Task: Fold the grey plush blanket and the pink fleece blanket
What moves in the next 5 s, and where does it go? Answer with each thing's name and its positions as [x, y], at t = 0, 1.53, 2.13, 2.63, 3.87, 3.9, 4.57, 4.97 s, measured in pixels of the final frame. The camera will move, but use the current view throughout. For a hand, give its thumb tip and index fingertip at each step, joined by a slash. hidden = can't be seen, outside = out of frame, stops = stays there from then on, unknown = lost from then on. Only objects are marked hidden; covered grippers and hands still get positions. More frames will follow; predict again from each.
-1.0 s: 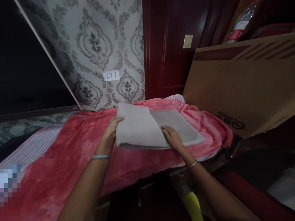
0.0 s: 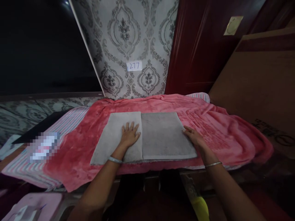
grey plush blanket: [143, 136] [124, 138] [125, 138] [127, 138] [123, 137] [123, 137] [142, 136] [142, 135]
left hand: [138, 132]/[137, 124] [115, 129]/[117, 129] [114, 132]/[113, 133] [110, 131]/[110, 131] [108, 153]/[104, 150] [108, 152]/[104, 149] unknown
right hand: [181, 130]/[180, 126] [133, 126]/[132, 123] [155, 128]/[155, 126] [155, 128]/[154, 126] [135, 113]/[136, 111] [135, 113]/[136, 111] [176, 133]/[175, 128] [144, 127]/[143, 118]

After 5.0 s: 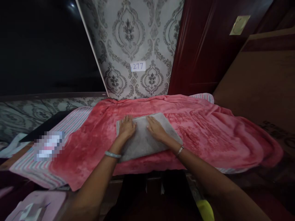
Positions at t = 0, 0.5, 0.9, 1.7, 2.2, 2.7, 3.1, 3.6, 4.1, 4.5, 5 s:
left hand: [133, 125]/[130, 118] [137, 130]/[134, 123] [137, 130]/[133, 123] [133, 127]/[130, 122] [132, 128]/[130, 122] [135, 138]/[131, 130] [136, 144]/[132, 135] unknown
right hand: [148, 127]/[146, 119] [157, 123]/[158, 116] [160, 122]/[161, 116] [138, 129]/[136, 123] [155, 123]/[155, 116] [155, 122]/[156, 116] [140, 141]/[137, 133] [169, 139]/[168, 131] [169, 138]/[168, 131] [167, 136]/[165, 129] [135, 130]/[134, 123]

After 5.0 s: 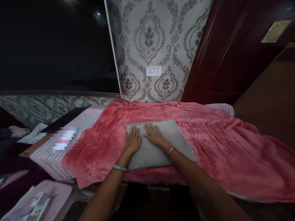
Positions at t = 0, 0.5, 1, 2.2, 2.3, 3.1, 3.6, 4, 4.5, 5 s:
left hand: [140, 136]/[139, 129] [135, 134]/[130, 127] [139, 127]/[137, 127] [119, 143]/[124, 140] [124, 136]/[127, 131] [147, 138]/[146, 130] [150, 145]/[150, 136] [148, 151]/[145, 140] [129, 151]/[127, 142] [153, 131]/[151, 124]
right hand: [146, 134]/[144, 127] [173, 126]/[176, 123] [172, 127]/[174, 122] [191, 151]/[182, 144] [184, 142]/[177, 133] [174, 147]/[177, 138] [158, 153]/[158, 141] [164, 158]/[168, 146] [182, 156]/[179, 147] [160, 133]/[159, 127]

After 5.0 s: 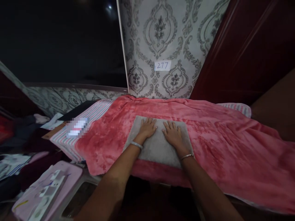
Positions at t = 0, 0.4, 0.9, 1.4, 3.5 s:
grey plush blanket: [159, 140] [159, 140] [159, 140] [159, 140] [167, 146]
left hand: [157, 126]/[156, 119] [156, 127]/[154, 120] [145, 124]/[143, 118] [138, 120]/[142, 117] [154, 151]/[151, 145]
right hand: [164, 129]/[164, 122] [163, 129]/[164, 123] [164, 130]/[164, 123] [138, 127]/[138, 120] [190, 123]/[190, 116]

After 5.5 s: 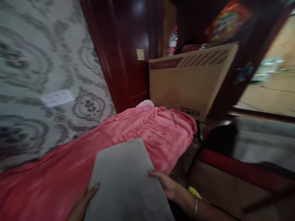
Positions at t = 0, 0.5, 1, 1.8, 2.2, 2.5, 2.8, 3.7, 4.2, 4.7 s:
grey plush blanket: [125, 184] [126, 157] [196, 155] [287, 142] [287, 140] [286, 140] [287, 141] [278, 141] stops
right hand: [148, 173]/[144, 180] [145, 173]/[141, 174] outside/[268, 149] outside outside outside outside outside outside outside/[290, 138]

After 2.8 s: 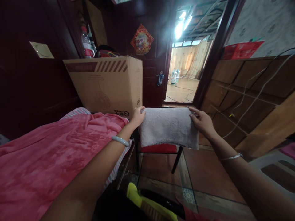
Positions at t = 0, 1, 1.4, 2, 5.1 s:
left hand: [144, 112]/[145, 108] [161, 127]/[157, 111] [155, 130]/[154, 108] outside/[4, 216] unknown
right hand: [190, 114]/[188, 110] [174, 130]/[171, 109] [177, 129]/[174, 109] [157, 145]/[148, 132] unknown

